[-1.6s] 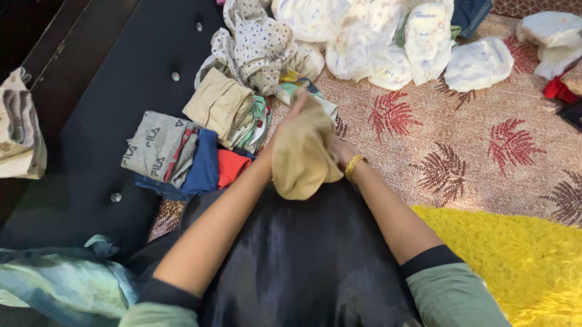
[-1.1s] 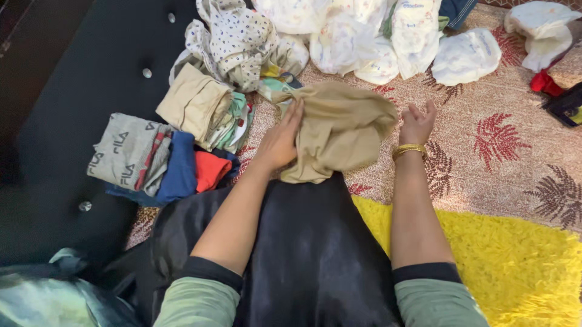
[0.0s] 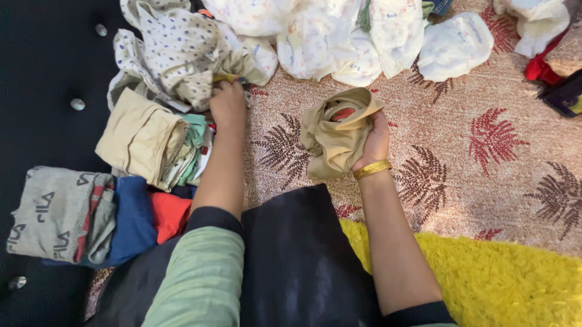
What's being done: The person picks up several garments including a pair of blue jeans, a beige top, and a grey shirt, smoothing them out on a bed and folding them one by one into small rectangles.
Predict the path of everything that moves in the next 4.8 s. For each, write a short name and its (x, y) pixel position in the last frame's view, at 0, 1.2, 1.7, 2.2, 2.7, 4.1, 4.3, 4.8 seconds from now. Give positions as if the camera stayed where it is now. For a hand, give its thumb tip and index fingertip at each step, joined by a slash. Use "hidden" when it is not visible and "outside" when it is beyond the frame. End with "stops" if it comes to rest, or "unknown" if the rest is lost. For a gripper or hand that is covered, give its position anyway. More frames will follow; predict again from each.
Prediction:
tan printed T-shirt: (338, 132) (280, 143) (286, 153) (322, 98) (302, 151) (300, 132) (302, 141) (304, 137)
left hand: (235, 91)/(232, 89) (275, 131)/(278, 122) (257, 186)/(278, 155) (212, 117)/(214, 90) (245, 200)/(246, 193) (272, 159)/(264, 129) (257, 164)/(239, 136) (269, 197)/(277, 176)
right hand: (378, 106)/(354, 98) (329, 140)/(335, 125) (324, 155)/(331, 151) (416, 101)/(412, 97) (369, 189)/(373, 184) (304, 146)/(308, 123) (363, 142)/(379, 120) (387, 151)/(404, 149)

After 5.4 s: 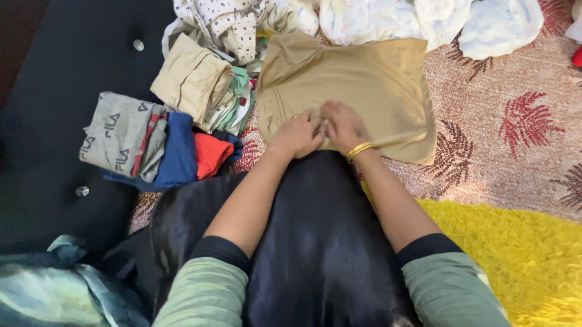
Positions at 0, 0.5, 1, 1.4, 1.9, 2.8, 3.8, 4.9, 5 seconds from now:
left hand: (321, 137)/(316, 121) (292, 120)/(299, 108) (314, 154)/(305, 136) (289, 146)/(296, 134) (288, 116)/(289, 111) (281, 112)/(275, 107) (313, 135)/(308, 124) (281, 128)/(277, 124) (282, 139)/(280, 130)
right hand: (330, 124)/(324, 110) (370, 114)/(394, 91) (402, 119)/(416, 105) (396, 160)/(401, 141) (431, 104)/(434, 103) (436, 107)/(433, 107) (362, 127)/(369, 111) (372, 118)/(394, 98) (354, 115)/(363, 100)

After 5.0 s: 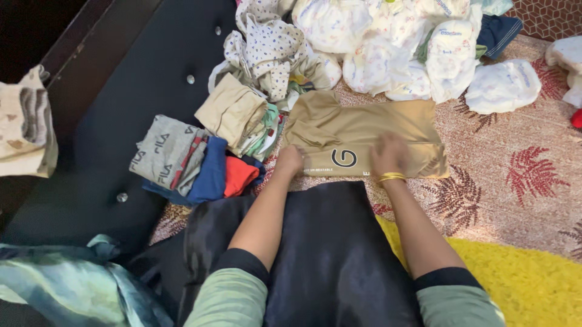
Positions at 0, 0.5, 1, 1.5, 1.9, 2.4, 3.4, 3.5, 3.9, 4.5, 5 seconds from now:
tan printed T-shirt: (362, 137) (369, 134) (365, 134) (358, 129) (359, 130) (358, 135) (361, 149) (360, 149) (358, 150) (355, 147) (353, 146)
left hand: (300, 164)/(298, 156) (305, 153)/(310, 151) (299, 133)/(302, 143) (331, 150)/(319, 123) (333, 146)/(320, 121) (324, 104)/(324, 102) (320, 158)/(327, 134) (334, 157)/(341, 136) (334, 149)/(315, 121) (293, 143)/(301, 135) (290, 145)/(301, 131)
right hand: (369, 147)/(378, 135) (314, 129)/(314, 126) (322, 170)/(314, 160) (324, 161)/(321, 139) (389, 124)/(400, 109) (390, 105)/(386, 99) (400, 137)/(402, 128) (377, 140)/(375, 127) (393, 140)/(409, 123) (310, 163)/(310, 137) (325, 148)/(326, 136)

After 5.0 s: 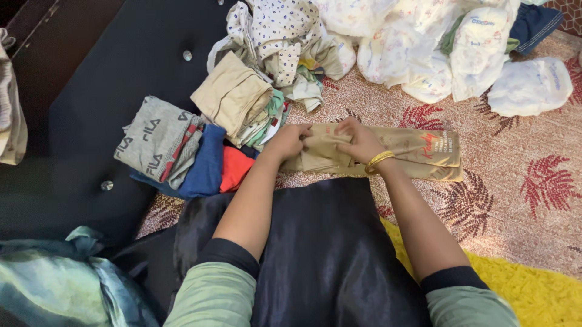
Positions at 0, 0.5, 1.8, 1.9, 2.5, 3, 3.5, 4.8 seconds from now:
tan printed T-shirt: (368, 151) (369, 153) (370, 152) (373, 153) (369, 157) (347, 150) (348, 152) (324, 138)
left hand: (299, 143)/(312, 129) (311, 143)/(309, 134) (336, 156)/(332, 126) (337, 156)/(333, 125) (340, 178)/(334, 140) (334, 179)/(328, 148) (334, 179)/(329, 150) (316, 180)/(315, 174)
right hand: (337, 150)/(339, 136) (351, 134)/(357, 120) (370, 143)/(386, 122) (394, 143)/(416, 125) (435, 143)/(443, 163) (360, 157)/(377, 127) (360, 154)/(369, 129) (306, 145)/(309, 124)

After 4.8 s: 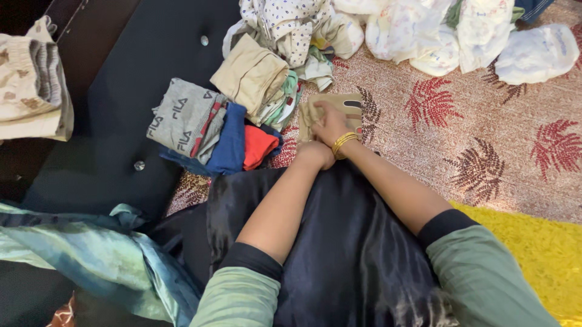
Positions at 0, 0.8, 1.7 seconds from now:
left hand: (326, 158)/(324, 153) (345, 132)/(321, 106) (338, 162)/(319, 134)
right hand: (315, 124)/(317, 103) (314, 132)/(315, 102) (342, 121)/(337, 116)

